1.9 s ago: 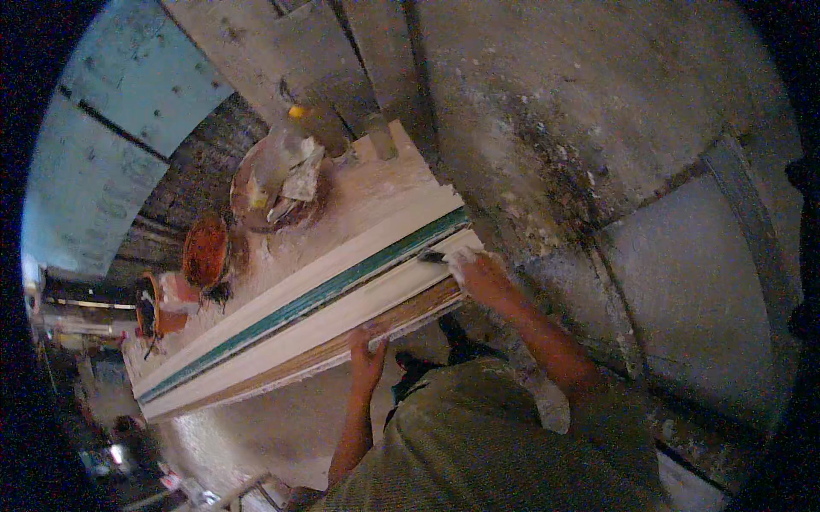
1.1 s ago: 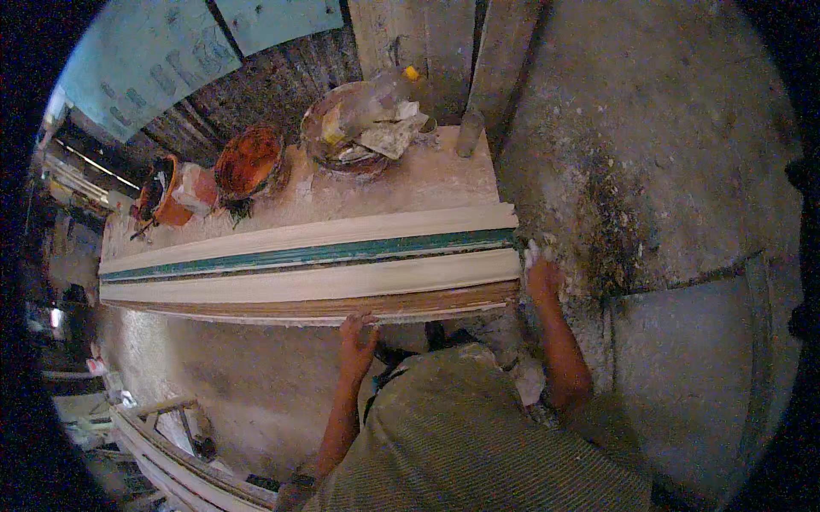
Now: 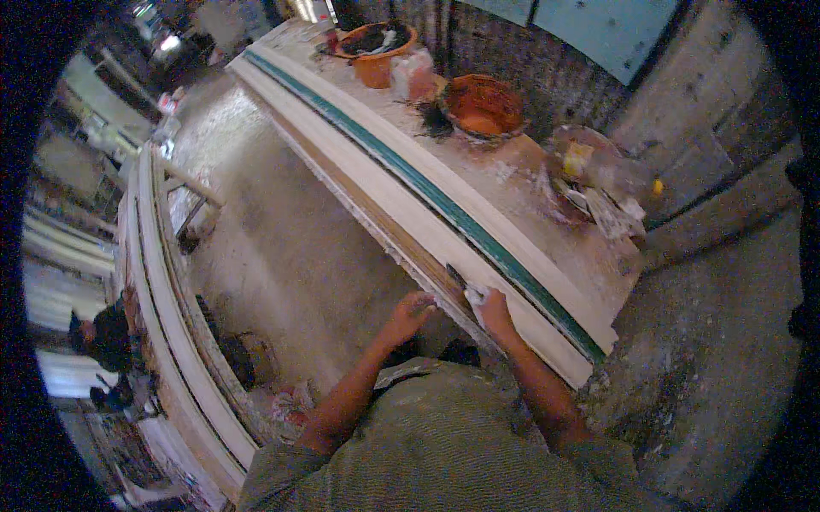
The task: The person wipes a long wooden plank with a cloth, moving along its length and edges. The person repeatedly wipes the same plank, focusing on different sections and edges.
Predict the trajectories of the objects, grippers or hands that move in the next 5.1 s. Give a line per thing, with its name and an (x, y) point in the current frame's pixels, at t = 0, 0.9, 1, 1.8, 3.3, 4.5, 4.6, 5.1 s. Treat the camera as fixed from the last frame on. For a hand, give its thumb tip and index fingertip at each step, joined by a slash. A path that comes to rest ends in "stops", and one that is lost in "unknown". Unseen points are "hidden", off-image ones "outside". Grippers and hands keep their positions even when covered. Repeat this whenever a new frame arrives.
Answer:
putty knife with dark blade and plaster-covered handle: (463, 283) (324, 149) (319, 146) (262, 96) (262, 75) (236, 158) (237, 160) (236, 129)
left hand: (433, 310)/(432, 298) (344, 202)/(344, 194) (339, 196)/(339, 190) (264, 135)/(268, 137) (230, 88)/(232, 91) (246, 79)/(247, 80) stops
right hand: (469, 296)/(473, 290) (329, 160)/(338, 159) (321, 153)/(329, 152) (260, 99)/(265, 101) (256, 78)/(264, 73) (230, 158)/(232, 162) (231, 161)/(232, 165) (234, 126)/(239, 129)

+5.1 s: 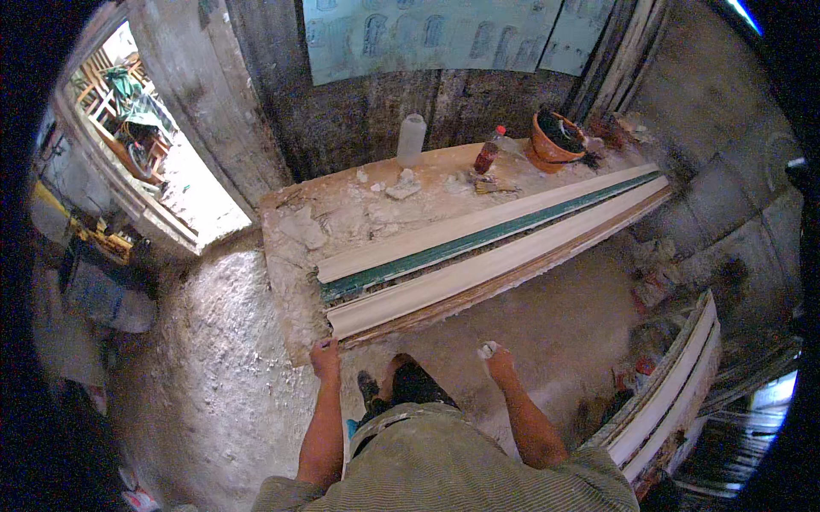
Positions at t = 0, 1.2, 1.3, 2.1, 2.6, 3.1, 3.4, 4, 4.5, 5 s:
putty knife with dark blade and plaster-covered handle: (487, 351) (500, 427) (500, 424) (521, 420) (570, 377) (574, 218) (534, 186) stops
long green plank mould with white plaster face: (510, 220) (510, 220) (510, 220) (510, 220) (510, 220) (510, 220) (560, 202) (566, 200) (557, 205) (543, 211)
left hand: (333, 339)/(328, 341) (326, 338)/(323, 339) (328, 339)/(325, 340) (409, 283)/(406, 286) (425, 200)/(416, 192) (521, 211)/(516, 194) (520, 217)/(508, 202) (521, 220)/(513, 204) (461, 232)/(446, 242) (455, 243)/(445, 251)
right hand: (476, 355)/(482, 349) (498, 439)/(506, 440) (499, 437)/(507, 436) (519, 427)/(523, 431) (563, 387)/(570, 387) (580, 233)/(580, 223) (552, 196)/(543, 183) (593, 190)/(591, 181) (601, 189)/(601, 189) (610, 196)/(605, 193)

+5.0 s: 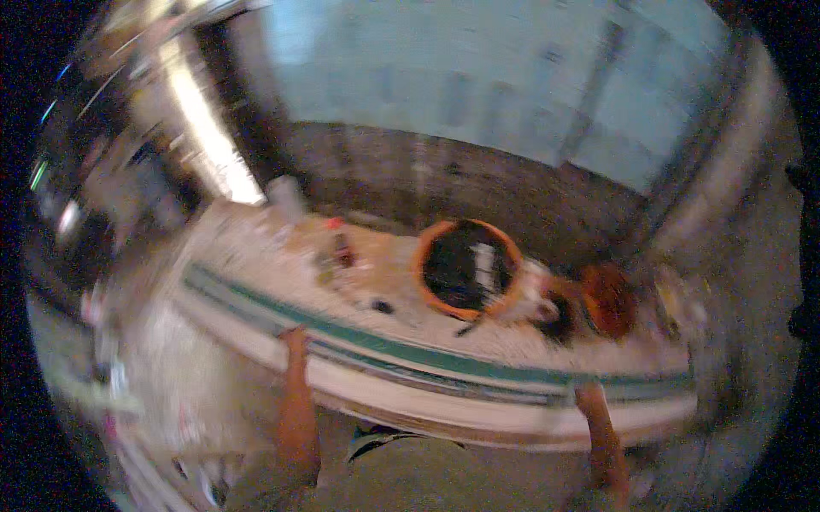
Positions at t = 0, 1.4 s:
long green plank mould with white plaster face: (423, 358) (344, 344)
left hand: (302, 322)/(297, 323) (310, 355)/(278, 362)
right hand: (575, 394)/(573, 386) (573, 420)/(571, 408)

